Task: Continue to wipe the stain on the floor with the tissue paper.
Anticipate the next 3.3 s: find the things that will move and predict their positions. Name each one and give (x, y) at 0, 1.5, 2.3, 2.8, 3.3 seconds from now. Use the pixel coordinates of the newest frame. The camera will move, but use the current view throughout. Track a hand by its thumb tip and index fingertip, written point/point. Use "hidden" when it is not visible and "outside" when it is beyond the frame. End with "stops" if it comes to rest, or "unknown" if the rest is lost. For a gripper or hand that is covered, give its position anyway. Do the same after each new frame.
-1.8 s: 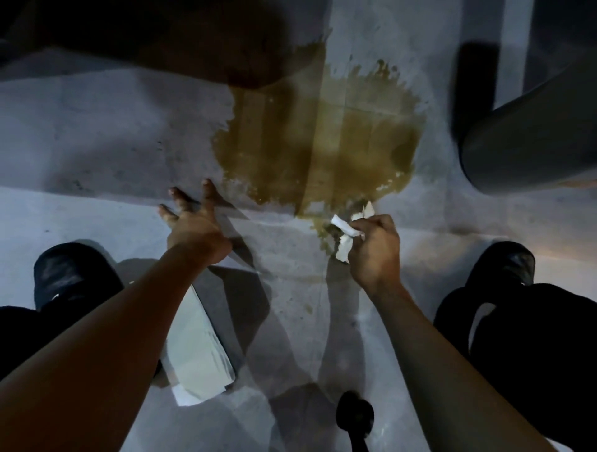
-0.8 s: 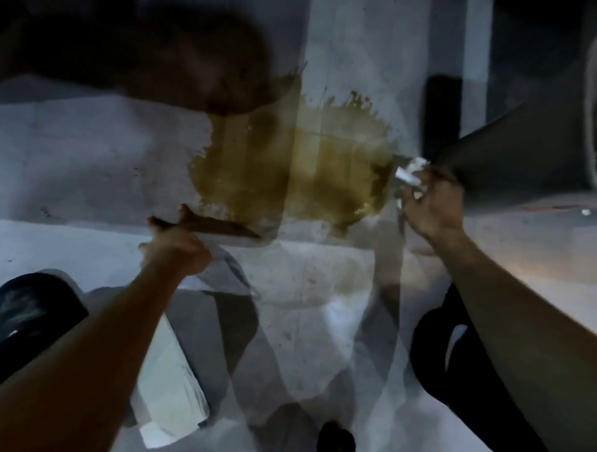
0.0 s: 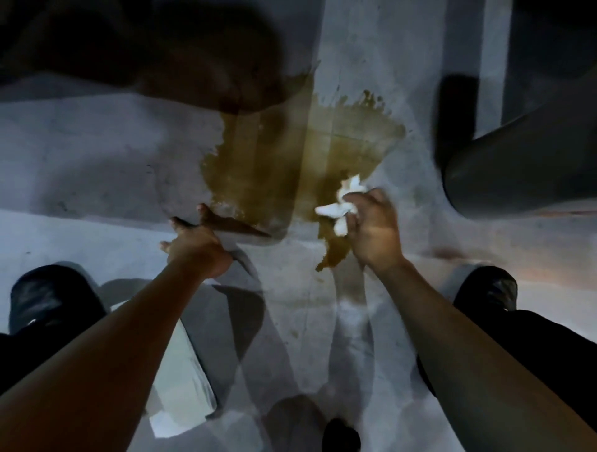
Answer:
crumpled stained tissue wad: (343, 205) (354, 245) (236, 230) (200, 200) (188, 156)
left hand: (238, 249)/(200, 200) (228, 255)/(210, 217) (171, 258)/(146, 211) (165, 253)/(154, 226) (165, 253)/(152, 215)
right hand: (349, 215)/(345, 203) (358, 245)/(360, 232) (230, 236)/(243, 223) (196, 206)/(201, 191) (198, 172)/(187, 161)

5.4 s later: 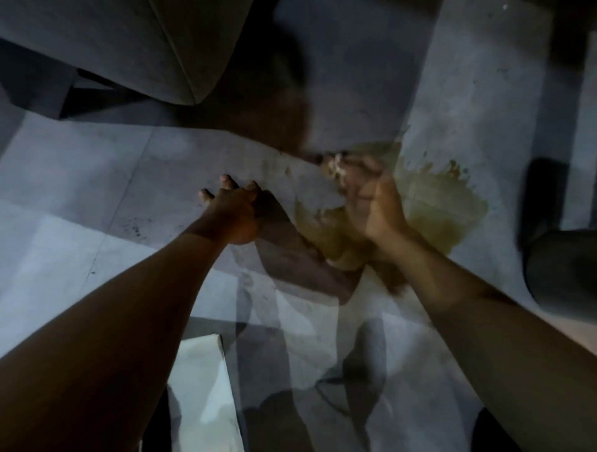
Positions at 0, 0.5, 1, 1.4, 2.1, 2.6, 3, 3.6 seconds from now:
crumpled stained tissue wad: hidden (287, 199) (366, 139) (325, 221) (311, 221) (298, 278) (435, 286) (464, 305)

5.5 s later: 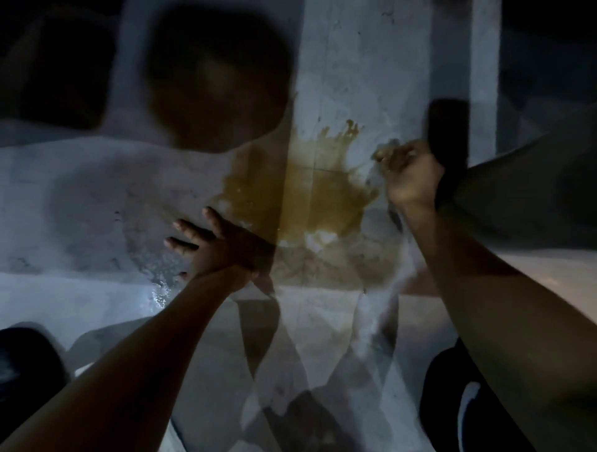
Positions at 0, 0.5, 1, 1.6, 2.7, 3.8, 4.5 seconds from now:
crumpled stained tissue wad: (387, 156) (285, 170) (273, 99) (366, 98) (273, 163) (288, 255) (311, 238)
left hand: (261, 270)/(205, 210) (259, 270)/(207, 208) (262, 267)/(204, 207) (262, 267)/(204, 206) (259, 271)/(201, 208) (219, 268)/(223, 241) (261, 264)/(261, 240)
right hand: (388, 161)/(393, 152) (297, 168)/(290, 160) (284, 115)/(282, 104) (371, 95)/(367, 94) (283, 168)/(276, 149) (296, 254)/(294, 243) (323, 249)/(326, 233)

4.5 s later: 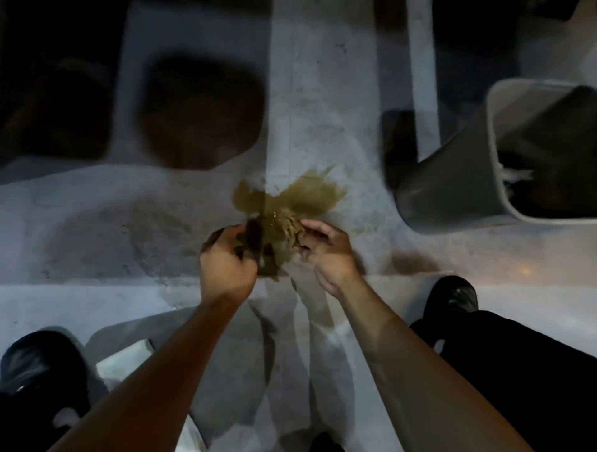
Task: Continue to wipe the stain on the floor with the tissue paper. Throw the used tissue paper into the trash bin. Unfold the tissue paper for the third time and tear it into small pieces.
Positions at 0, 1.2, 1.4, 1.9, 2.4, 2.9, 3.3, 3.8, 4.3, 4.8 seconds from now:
crumpled stained tissue wad: (287, 229) (537, 205) hidden hidden hidden hidden hidden hidden hidden hidden
stack of folded white tissues: (126, 365) (126, 365) (126, 365) (126, 365) (150, 405) (157, 413) (163, 406) (160, 392) (138, 390) (124, 414)
white tissue sheet: hidden hidden hidden hidden hidden (109, 399) (32, 357) (35, 314) outside outside
left hand: (247, 251)/(246, 233) (140, 309)/(129, 299) (17, 382)/(25, 367) outside outside (109, 448)/(89, 416) (108, 378)/(57, 351) (134, 386)/(106, 349) (83, 395)/(77, 387) outside
right hand: (299, 238)/(300, 224) (246, 324)/(268, 252) (196, 385)/(209, 364) outside outside (124, 375)/(126, 375) (27, 315)/(19, 313) (15, 277)/(3, 269) outside outside

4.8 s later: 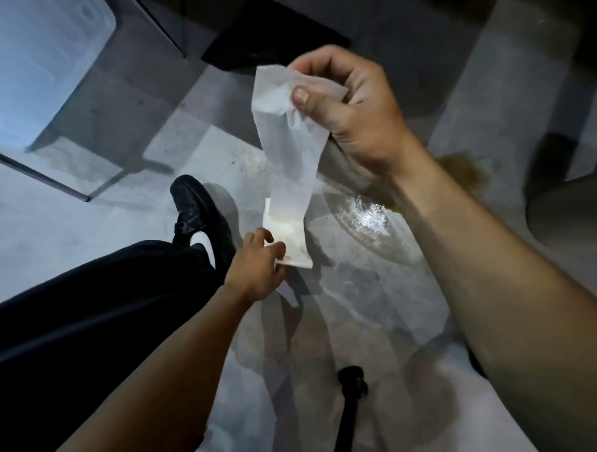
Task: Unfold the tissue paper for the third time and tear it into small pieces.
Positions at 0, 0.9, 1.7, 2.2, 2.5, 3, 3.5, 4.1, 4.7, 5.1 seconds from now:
stack of folded white tissues: (288, 240) (281, 252) (286, 240) (301, 215) (316, 220) (350, 247) (355, 260) (356, 255) (315, 229) (333, 225)
white tissue sheet: (291, 135) (290, 198) (305, 168) (320, 166) (320, 171) (310, 233) (384, 232) (407, 163) (377, 188) (391, 175)
left hand: (285, 268)/(282, 255) (278, 218)/(279, 225) (283, 231)/(280, 227) (273, 215)/(279, 221) (294, 204)/(304, 201) (284, 249)/(296, 247) (347, 252)/(316, 240) (342, 232)/(339, 230) (300, 225)/(308, 225) (318, 222)/(339, 214)
right hand: (294, 95)/(294, 84) (294, 181)/(282, 185) (302, 161)/(296, 158) (315, 187)/(306, 169) (318, 188)/(306, 178) (305, 237)/(296, 238) (398, 237)/(397, 227) (398, 166)/(389, 160) (364, 199)/(353, 192) (369, 178)/(367, 173)

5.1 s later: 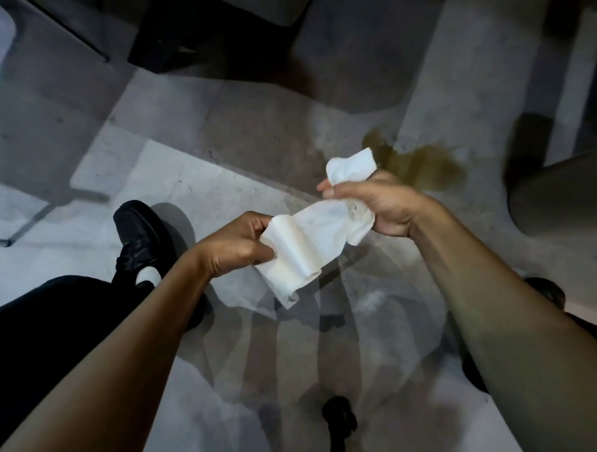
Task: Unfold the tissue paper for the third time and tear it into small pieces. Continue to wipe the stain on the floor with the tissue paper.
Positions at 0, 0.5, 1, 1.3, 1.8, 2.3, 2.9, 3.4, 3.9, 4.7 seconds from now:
stack of folded white tissues: (289, 259) (288, 241) (261, 270) (238, 263) (255, 266) stops
white tissue sheet: (349, 194) (347, 204) (399, 211) (396, 226) (410, 197) (481, 148) (412, 138) (381, 158) (359, 180) (352, 210)
left hand: (271, 258)/(295, 245) (296, 242)/(303, 226) (249, 261)/(266, 244) (227, 236)/(207, 209) (410, 203)/(413, 175) (404, 151)/(412, 140) (325, 163)/(316, 124) stops
right hand: (324, 202)/(322, 192) (324, 222)/(317, 214) (398, 170)/(389, 198) (398, 218)/(393, 207) (408, 191)/(411, 185) (483, 154)/(480, 148) (417, 150)/(412, 144) (384, 175)/(375, 169) (362, 181)/(356, 171) (353, 222)/(353, 212)

